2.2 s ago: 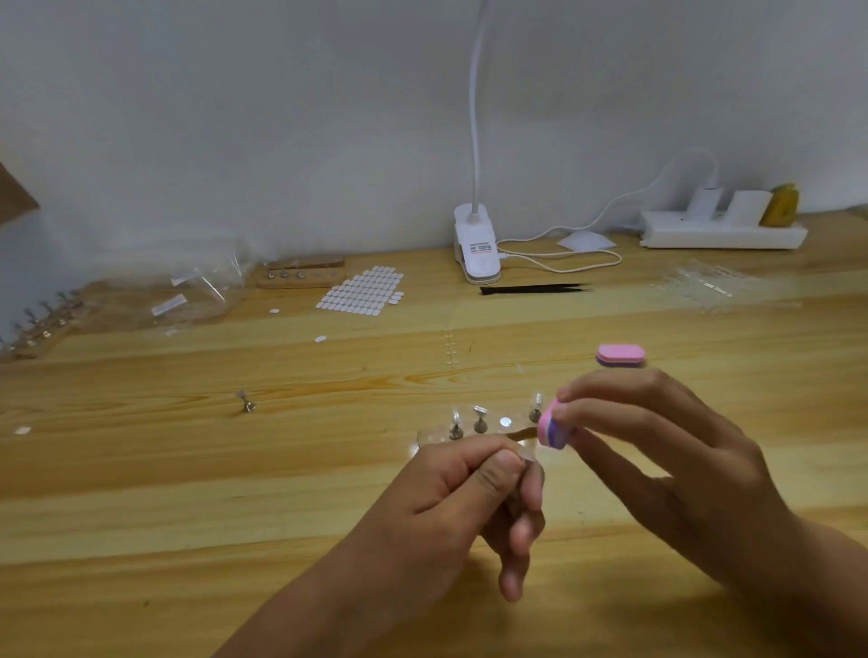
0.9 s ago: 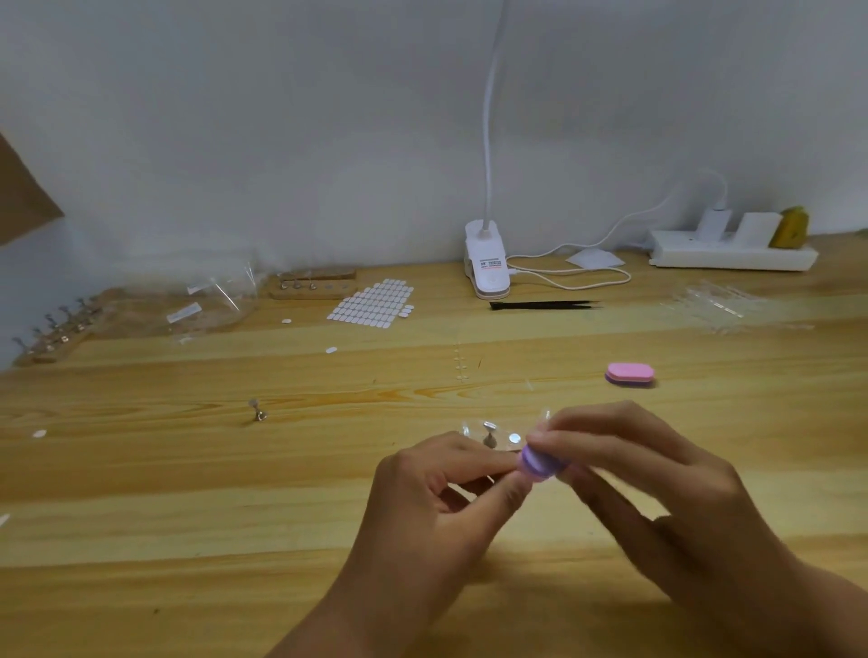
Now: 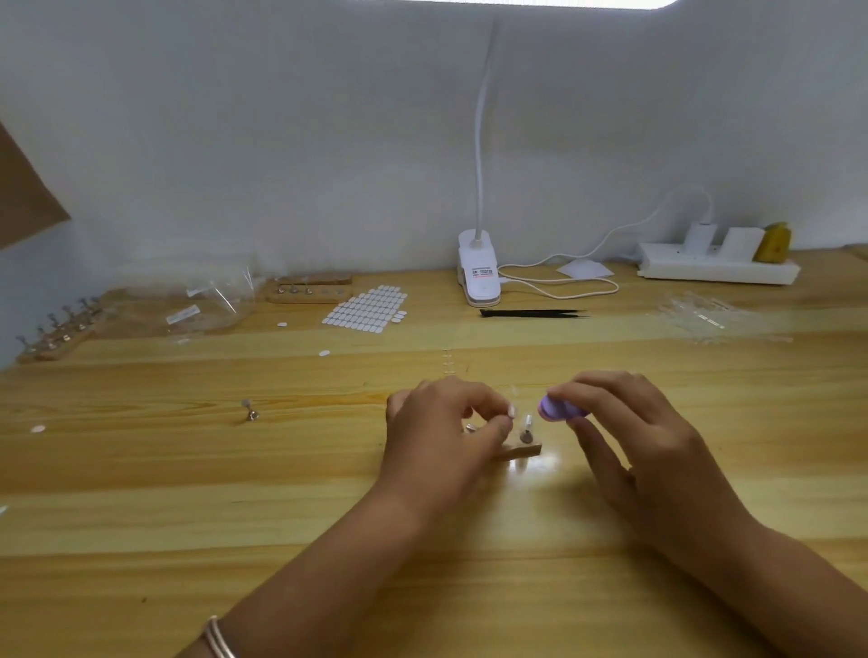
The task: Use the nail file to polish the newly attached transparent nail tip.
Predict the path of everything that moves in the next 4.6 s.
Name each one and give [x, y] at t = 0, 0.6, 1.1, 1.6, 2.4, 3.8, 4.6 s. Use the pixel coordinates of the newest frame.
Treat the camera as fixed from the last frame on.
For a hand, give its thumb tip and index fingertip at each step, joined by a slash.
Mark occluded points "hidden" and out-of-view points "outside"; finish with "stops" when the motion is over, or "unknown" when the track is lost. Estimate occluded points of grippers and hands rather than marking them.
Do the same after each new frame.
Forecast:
purple and pink nail buffer: [559, 407] [565, 405] [575, 398] [540, 439] [534, 447] [527, 463] [540, 441]
clear nail tip on metal stand: [510, 414] hidden hidden hidden [499, 427] stops
clear nail tip on metal stand: [526, 430] [526, 430] [540, 424] [532, 434] [515, 456] [506, 448] [504, 445]
left hand: [517, 414]/[520, 419] [540, 419]/[535, 401] [541, 418]/[542, 418] [552, 449]/[540, 440] [526, 472]/[529, 460] [529, 467]/[530, 459] [521, 453]/[526, 460]
right hand: [581, 425]/[558, 395] [585, 427]/[565, 394] [587, 422]/[570, 391] [558, 447]/[546, 415] [551, 458]/[536, 441] [547, 465]/[534, 440] [562, 443]/[539, 421]

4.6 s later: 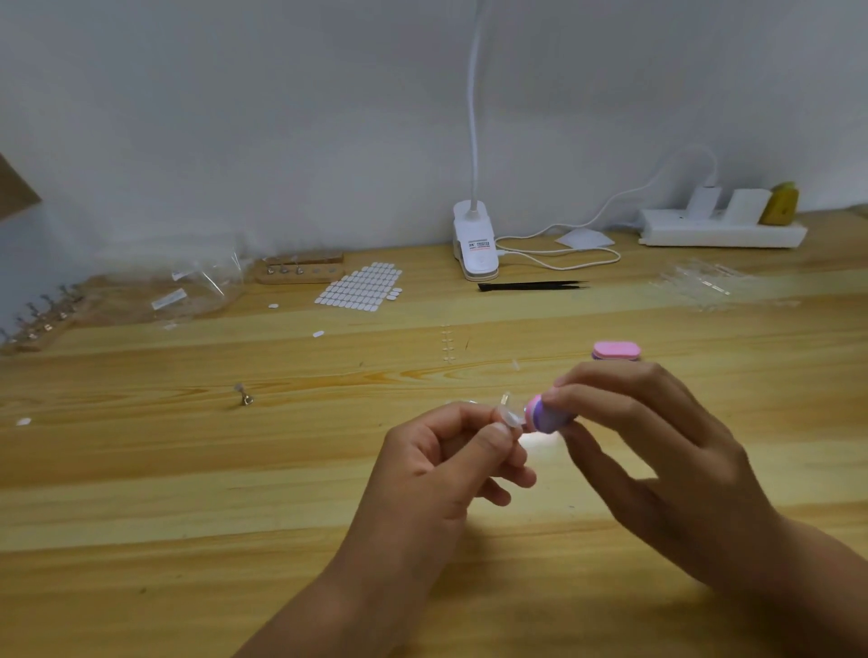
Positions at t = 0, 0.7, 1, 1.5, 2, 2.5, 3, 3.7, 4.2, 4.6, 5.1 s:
purple and pink nail buffer: [547, 415] [535, 437] [534, 438] [535, 433] [544, 424] [544, 417] [538, 428] [537, 445] [535, 464] [546, 444] [549, 429]
clear nail tip on metal stand: [511, 421] [515, 428] [515, 427] [512, 423] [521, 428] [518, 428] [517, 430] [514, 434] [515, 436] [517, 443] [519, 428]
left hand: [528, 429]/[533, 435] [519, 422]/[538, 442] [514, 427]/[545, 442] [512, 414]/[542, 448] [516, 425]/[546, 464] [510, 423]/[535, 468] [520, 422]/[539, 471] [521, 428]/[530, 483] [525, 435]/[522, 483] [527, 439]/[522, 489] [523, 432]/[528, 484]
right hand: [570, 416]/[545, 394] [560, 434]/[542, 418] [560, 435]/[543, 418] [557, 431]/[538, 414] [564, 433]/[550, 409] [565, 417]/[549, 403] [558, 429]/[540, 402] [570, 431]/[535, 414] [563, 445]/[543, 423] [574, 438]/[553, 411] [579, 423]/[543, 397]

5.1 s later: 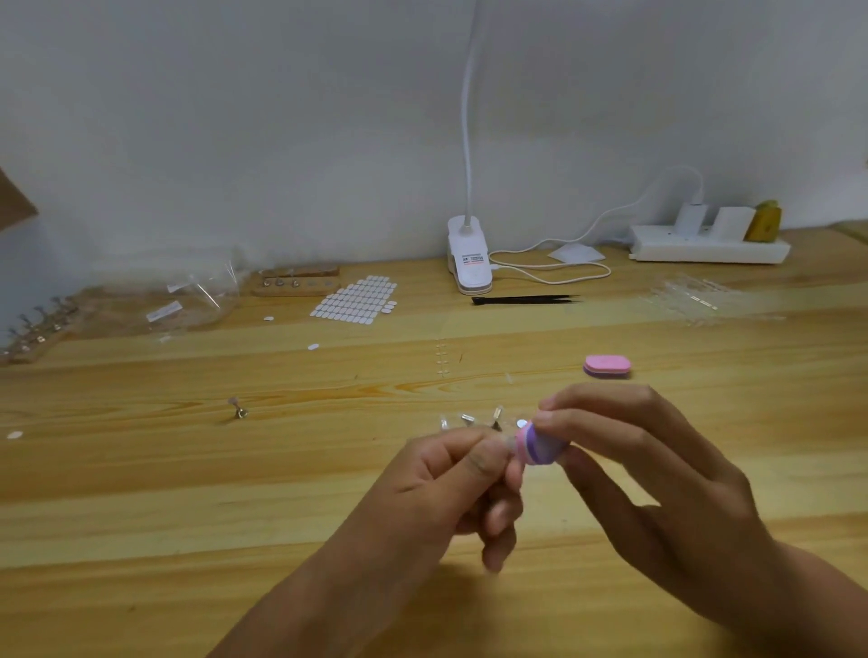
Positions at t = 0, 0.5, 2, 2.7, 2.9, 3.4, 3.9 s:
purple and pink nail buffer: [540, 444] [521, 441] [522, 460] [583, 423] stops
clear nail tip on metal stand: [496, 418] [496, 418] [496, 418] [496, 418] [496, 418] [496, 418] [672, 323]
clear nail tip on metal stand: [510, 442] hidden hidden [511, 410] [517, 386] [516, 415] [707, 326]
wooden nail stand base with pegs: [471, 433] [471, 433] [471, 433] [471, 433] [471, 433] [471, 424] [673, 300]
left hand: [514, 447]/[519, 498] [515, 454]/[527, 476] [514, 444]/[529, 451] [510, 411]/[530, 419] [505, 393]/[522, 394] [481, 445]/[468, 415] [633, 341]/[632, 327]
right hand: [569, 437]/[534, 412] [558, 438]/[521, 412] [561, 439]/[518, 417] [521, 432]/[495, 384] [519, 385]/[503, 374] [514, 400]/[534, 408] [670, 368]/[670, 350]

